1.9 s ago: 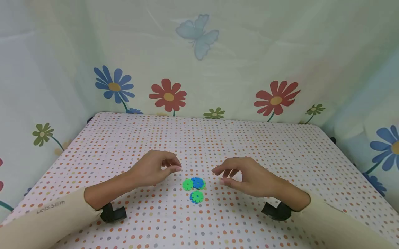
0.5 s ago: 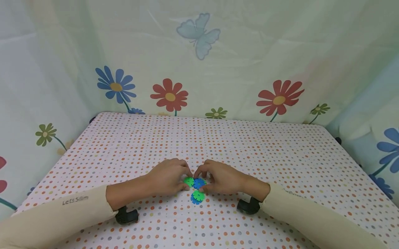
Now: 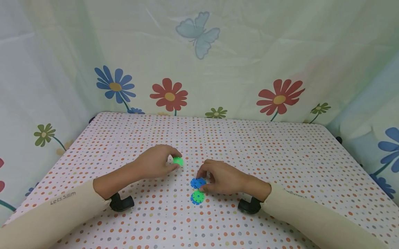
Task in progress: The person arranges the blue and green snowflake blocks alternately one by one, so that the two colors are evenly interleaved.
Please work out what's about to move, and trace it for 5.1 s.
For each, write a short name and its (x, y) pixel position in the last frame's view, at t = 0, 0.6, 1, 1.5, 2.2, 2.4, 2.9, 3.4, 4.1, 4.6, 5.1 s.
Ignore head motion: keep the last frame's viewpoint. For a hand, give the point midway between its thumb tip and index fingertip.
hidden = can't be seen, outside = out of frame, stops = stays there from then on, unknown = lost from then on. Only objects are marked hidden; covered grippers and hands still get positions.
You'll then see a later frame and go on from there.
green snowflake block: (178, 161) (167, 157) (166, 158) stops
blue snowflake block: (199, 183) (201, 171) (197, 165) (186, 161) (179, 159) stops
left hand: (189, 163) (177, 157) (176, 159) (175, 160) stops
right hand: (207, 185) (207, 172) (204, 167) (193, 162) (186, 160) stops

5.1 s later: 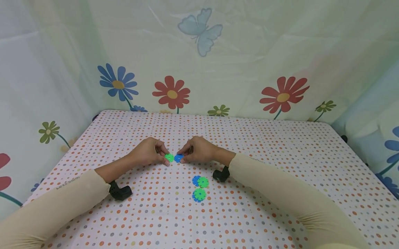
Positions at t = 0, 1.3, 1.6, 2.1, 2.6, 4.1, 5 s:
green snowflake block: (203, 182) (203, 182) (203, 182) (203, 182) (203, 181) (203, 182) (202, 173)
left hand: (178, 160) (182, 150) (188, 153) (189, 158) stops
right hand: (188, 158) (201, 164) (210, 175) (212, 178) (210, 181) (211, 184) (210, 173)

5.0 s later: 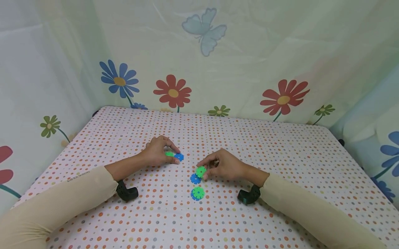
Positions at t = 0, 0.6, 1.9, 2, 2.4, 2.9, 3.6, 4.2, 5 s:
green snowflake block: (201, 172) (194, 162) (190, 157) stops
right hand: (209, 172) (202, 163) (199, 157) (199, 157) (197, 158) (198, 158) (198, 158) (198, 158) (197, 155)

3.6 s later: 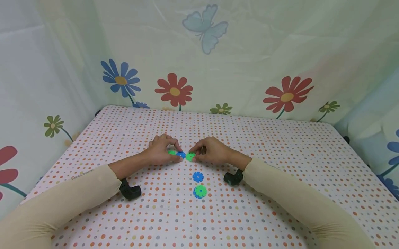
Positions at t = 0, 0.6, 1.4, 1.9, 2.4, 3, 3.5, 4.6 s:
left hand: (190, 156) (190, 156) (190, 156) (191, 154) (193, 152) (198, 153) (200, 155) unknown
right hand: (200, 156) (200, 157) (200, 153) (207, 160) (209, 189) (209, 177) (205, 178) (205, 178)

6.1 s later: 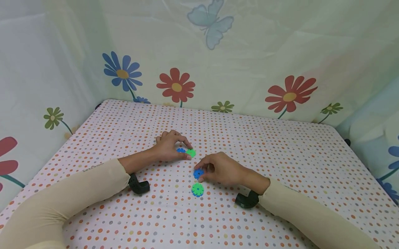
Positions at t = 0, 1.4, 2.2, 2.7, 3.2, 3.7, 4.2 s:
blue snowflake block: (198, 174) (202, 154) stops
right hand: (206, 175) (210, 153) (210, 154) (210, 154) (209, 154) (209, 154) (206, 182)

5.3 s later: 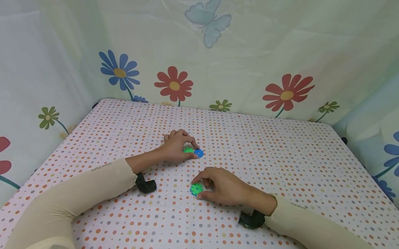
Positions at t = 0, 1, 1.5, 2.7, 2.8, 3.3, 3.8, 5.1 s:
green snowflake block: (197, 189) (198, 184) (204, 172) (208, 152) stops
right hand: (203, 191) (204, 186) (211, 175) (215, 154) (215, 154) (215, 154) stops

